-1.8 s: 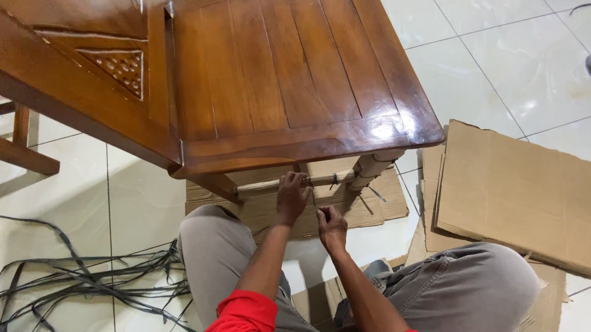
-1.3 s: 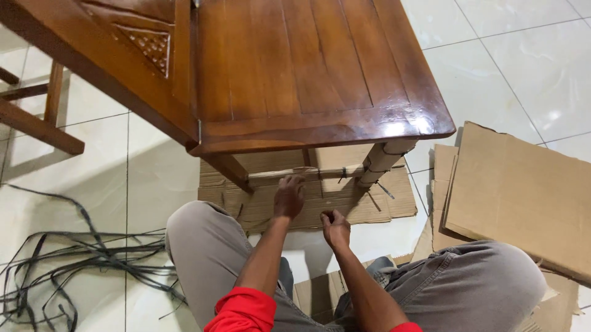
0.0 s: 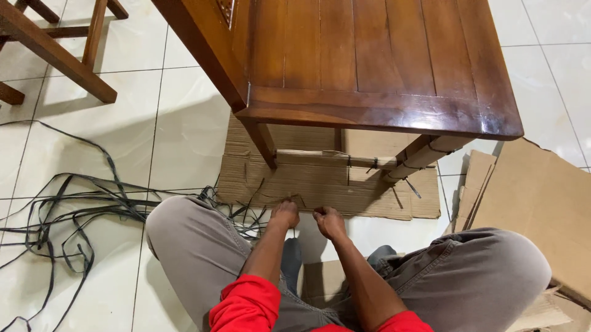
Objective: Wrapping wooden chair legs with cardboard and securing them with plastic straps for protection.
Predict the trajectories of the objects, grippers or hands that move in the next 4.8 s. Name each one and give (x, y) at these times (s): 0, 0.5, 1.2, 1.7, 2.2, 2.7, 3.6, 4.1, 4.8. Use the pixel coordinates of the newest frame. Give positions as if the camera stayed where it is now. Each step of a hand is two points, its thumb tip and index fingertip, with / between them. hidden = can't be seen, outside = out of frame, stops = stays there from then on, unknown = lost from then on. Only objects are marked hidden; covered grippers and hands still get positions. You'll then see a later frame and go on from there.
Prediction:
short black plastic strap: (299, 199) (304, 207) (312, 209) (327, 205) (326, 192) (335, 210) (320, 195) (305, 165) (302, 168)
left hand: (295, 214)/(292, 213) (302, 218)/(300, 214) (308, 216)/(306, 206) (328, 193)/(328, 191) (323, 182)/(316, 178) (308, 164)/(307, 159) (299, 159)/(306, 149) (299, 162)/(299, 159) (304, 152)/(301, 157)
right hand: (315, 215)/(316, 213) (317, 215)/(321, 211) (320, 216)/(322, 213) (327, 203)/(326, 198) (327, 194)/(328, 197) (333, 197)/(333, 202) (318, 188)/(317, 192) (310, 164)/(308, 164) (307, 161)/(307, 164)

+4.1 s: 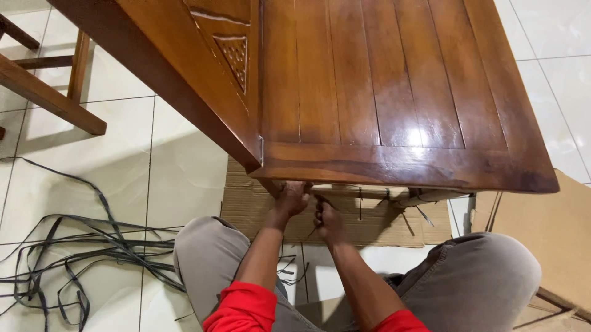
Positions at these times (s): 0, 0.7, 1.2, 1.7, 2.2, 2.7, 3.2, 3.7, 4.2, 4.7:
short black plastic strap: (316, 202) (311, 202) (313, 201) (307, 199) (308, 197) (315, 186) (315, 187) (320, 190) (312, 197) (313, 198)
left hand: (307, 195)/(307, 191) (312, 184)/(308, 189) (313, 184)/(305, 192) (309, 183)/(307, 184) (308, 183)/(308, 180) (311, 185)/(309, 183) (311, 189)/(313, 188) (311, 186)/(314, 183) stops
right hand: (321, 200)/(319, 202) (316, 196)/(317, 199) (316, 206)/(311, 206) (308, 210)/(303, 209) (310, 209)/(306, 208) (320, 180)/(328, 184) (329, 180)/(321, 169) (325, 192)/(332, 204) (315, 208)/(316, 195) (325, 202)/(324, 192)

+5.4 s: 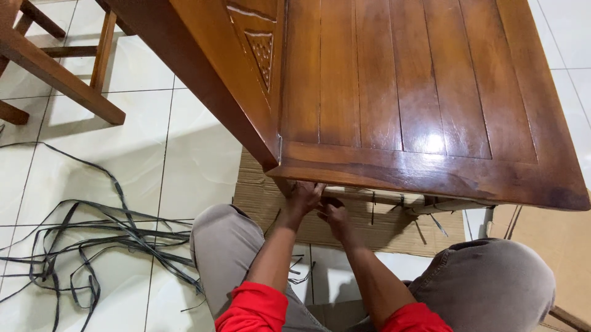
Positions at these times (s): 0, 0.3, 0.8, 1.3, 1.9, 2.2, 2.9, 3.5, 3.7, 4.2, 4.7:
left hand: (325, 179)/(324, 179) (325, 175)/(316, 188) (325, 184)/(313, 197) (324, 186)/(325, 184) (323, 190)/(327, 188) (322, 187)/(326, 183) (324, 193)/(328, 190) (324, 192)/(327, 193) (325, 192)/(327, 193) (324, 192)/(328, 191) (317, 185)/(322, 183)
right hand: (324, 206)/(325, 194) (321, 203)/(317, 200) (318, 207)/(318, 207) (325, 208)/(323, 209) (328, 205)/(331, 204) (327, 206)/(328, 206) (325, 198)/(325, 201) (328, 192)/(329, 193) (328, 193)/(331, 191) (330, 193)/(329, 192) (329, 192)/(326, 192)

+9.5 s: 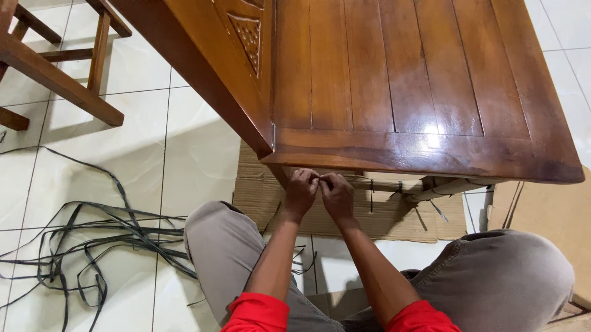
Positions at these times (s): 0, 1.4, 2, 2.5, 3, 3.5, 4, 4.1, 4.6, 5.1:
short black plastic strap: (319, 179) (320, 178) (321, 180) (319, 182) (318, 183) (317, 185) (325, 191) (327, 193) (364, 165) (364, 165)
left hand: (316, 181)/(318, 178) (319, 181)/(318, 179) (318, 182)/(319, 181) (314, 181)/(316, 179) (314, 178)/(315, 177) (315, 175)/(317, 173) (312, 187)/(317, 175) (313, 188)/(317, 174) (321, 185)/(318, 170) (328, 175)/(330, 167)
right hand: (319, 182)/(320, 179) (322, 183)/(322, 179) (321, 185)/(321, 181) (321, 191)/(322, 190) (321, 193)/(322, 192) (315, 199)/(317, 198) (324, 204)/(326, 203) (326, 205)/(328, 204) (340, 208)/(340, 205) (435, 199)/(446, 184)

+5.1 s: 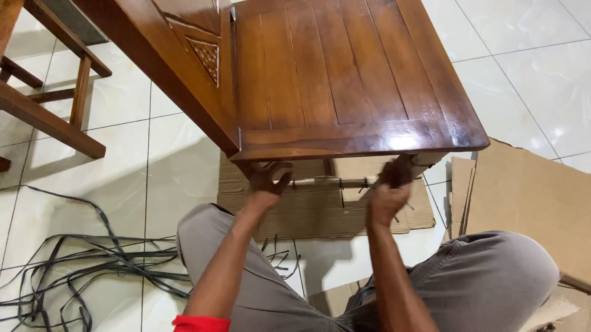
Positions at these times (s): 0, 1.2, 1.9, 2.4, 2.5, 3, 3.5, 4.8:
varnished wooden chair: (314, 85) (304, 69) (314, 64) (318, 63) (316, 64) (315, 64) (304, 60) (315, 65)
corrugated cardboard mat: (323, 197) (301, 177) (303, 159) (302, 161) (304, 159) (304, 154) (273, 143) (285, 145)
left hand: (292, 174)/(293, 166) (258, 151)/(258, 136) (262, 150)/(269, 136) (274, 153)/(282, 137) (273, 154)/(282, 139) (283, 148)/(288, 132) (298, 149)/(303, 135) (315, 145)/(311, 137)
right hand: (384, 179)/(390, 165) (416, 94)/(448, 83) (438, 72)/(426, 68) (431, 71)/(438, 65) (397, 81)/(416, 78) (346, 90)/(396, 69) (361, 80)/(397, 56) (343, 105)/(370, 95)

